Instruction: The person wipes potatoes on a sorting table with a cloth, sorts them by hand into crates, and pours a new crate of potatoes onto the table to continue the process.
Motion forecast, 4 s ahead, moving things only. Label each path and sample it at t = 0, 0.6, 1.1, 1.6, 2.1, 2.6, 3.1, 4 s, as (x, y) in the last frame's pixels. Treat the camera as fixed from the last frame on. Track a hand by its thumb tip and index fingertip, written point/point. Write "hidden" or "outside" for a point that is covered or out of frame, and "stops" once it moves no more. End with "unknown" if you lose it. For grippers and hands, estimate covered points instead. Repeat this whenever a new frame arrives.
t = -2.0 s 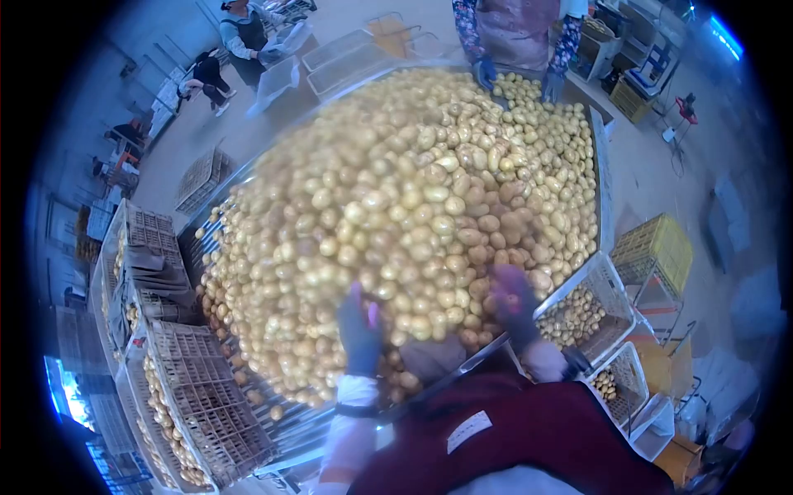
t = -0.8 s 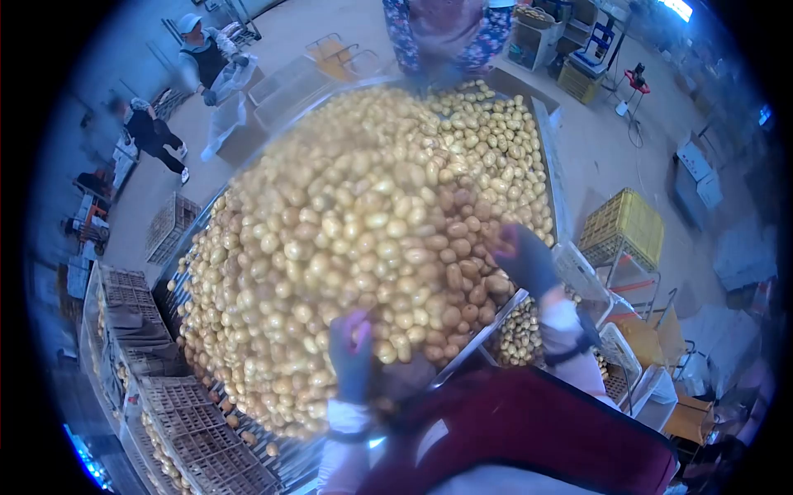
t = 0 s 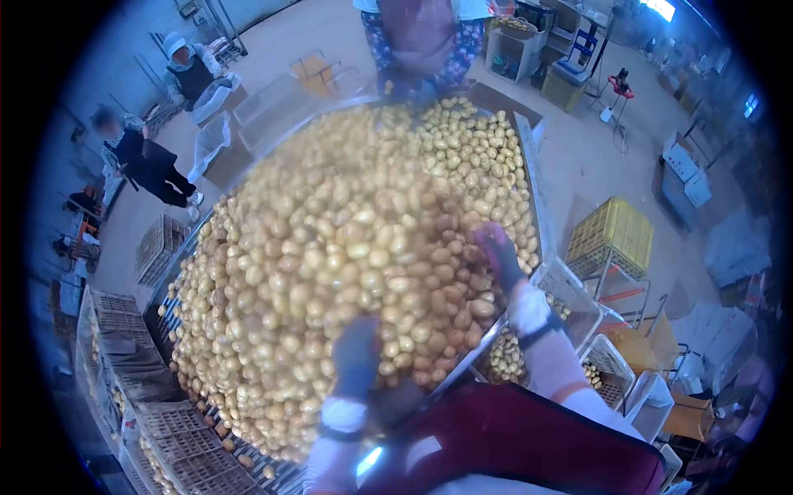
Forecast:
handful of small potatoes: (499, 392) (585, 392) hidden hidden hidden hidden hidden hidden
left hand: (377, 337)/(373, 321) (519, 379)/(524, 345) (444, 320)/(442, 292) (449, 314)/(444, 286) (505, 350)/(499, 315) (396, 340)/(385, 312) (394, 341)/(383, 321) (478, 319)/(471, 296)
right hand: (473, 241)/(471, 234) (601, 388)/(590, 377) (496, 300)/(504, 276) (461, 277)/(457, 265) (504, 329)/(480, 315) (577, 353)/(587, 349) (431, 203)/(429, 190) (506, 281)/(473, 287)

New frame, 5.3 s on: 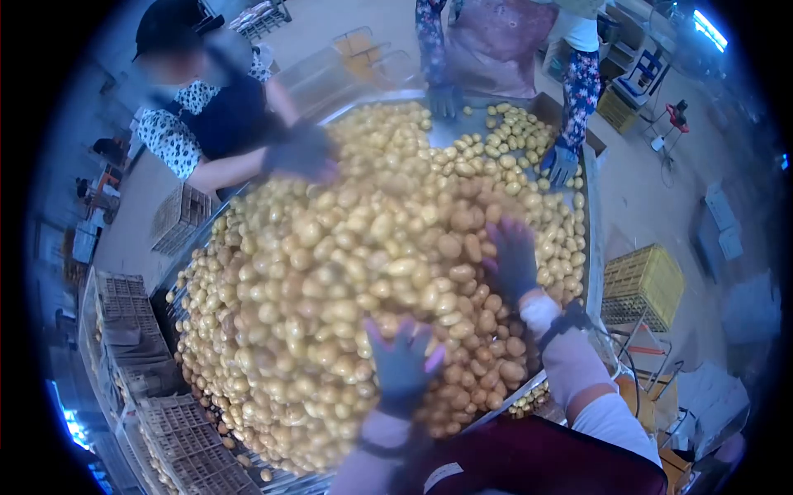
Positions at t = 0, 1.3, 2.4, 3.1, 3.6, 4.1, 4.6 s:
left hand: (435, 345)/(429, 323) (447, 347)/(441, 330) (420, 363)/(401, 336) (422, 360)/(397, 332) (420, 361)/(404, 335) (412, 341)/(399, 315) (429, 337)/(418, 312)
right hand: (483, 255)/(492, 225) (557, 329)/(546, 315) (485, 324)/(495, 299) (445, 263)/(446, 238) (446, 263)/(454, 236) (622, 402)/(622, 398) (461, 359)/(456, 345)

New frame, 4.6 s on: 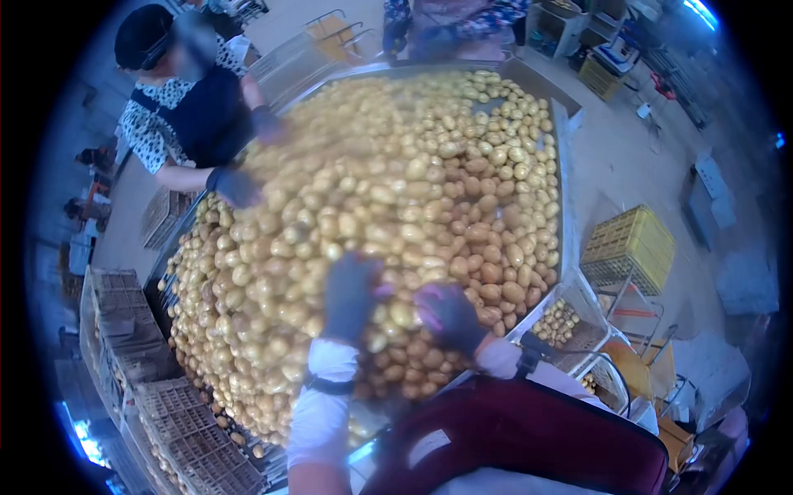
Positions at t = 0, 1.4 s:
left hand: (392, 289)/(379, 264) (381, 335)/(366, 309)
right hand: (425, 311)/(419, 296) (596, 371)/(581, 374)

